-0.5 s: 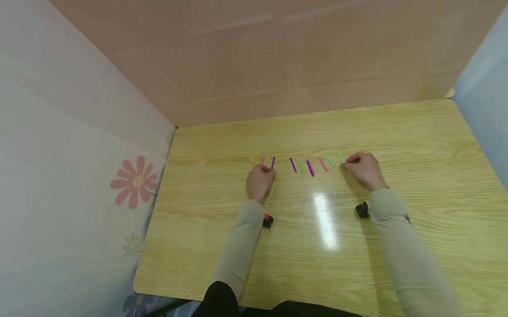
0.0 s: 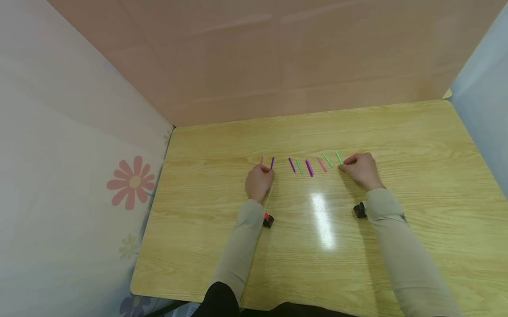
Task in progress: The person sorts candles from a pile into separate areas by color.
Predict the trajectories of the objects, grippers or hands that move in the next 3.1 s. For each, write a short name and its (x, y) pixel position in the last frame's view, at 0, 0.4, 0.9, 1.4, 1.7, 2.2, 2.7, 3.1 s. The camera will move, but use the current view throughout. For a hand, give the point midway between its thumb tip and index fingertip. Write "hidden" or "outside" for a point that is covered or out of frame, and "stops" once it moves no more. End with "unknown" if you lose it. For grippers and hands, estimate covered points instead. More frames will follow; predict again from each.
green candle: (340, 158) (340, 159) (338, 160) (338, 160) (338, 160) (337, 158) (332, 146) (329, 138)
right hand: (349, 166) (348, 167) (349, 168) (349, 167) (349, 166) (348, 163) (345, 151) (341, 139)

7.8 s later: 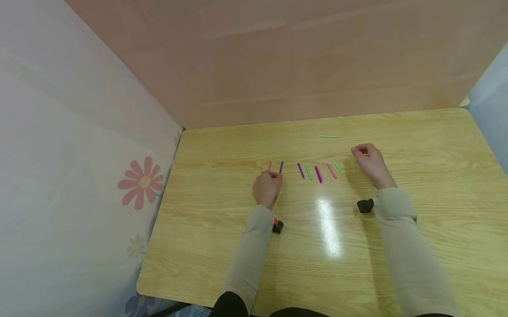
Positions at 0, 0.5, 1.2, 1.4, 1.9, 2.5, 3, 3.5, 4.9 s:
right hand: (361, 148) (353, 162) (348, 172) (347, 174) (347, 174) (347, 175) (348, 177) (349, 177) (353, 166)

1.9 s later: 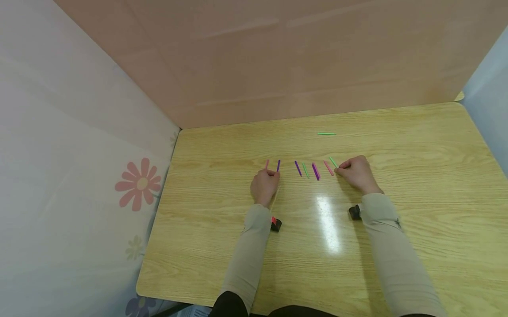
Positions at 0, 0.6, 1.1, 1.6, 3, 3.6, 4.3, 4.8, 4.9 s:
green candle: (334, 163) (334, 163) (334, 163) (335, 164) (338, 158) (341, 146) (340, 140) stops
right hand: (344, 171) (344, 172) (345, 173) (346, 174) (350, 163) (353, 151) (352, 145) stops

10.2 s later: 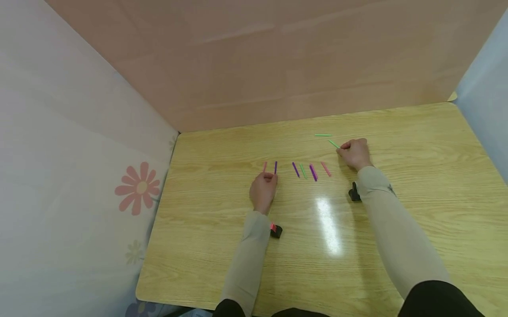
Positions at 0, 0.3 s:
left hand: (280, 177) (294, 174)

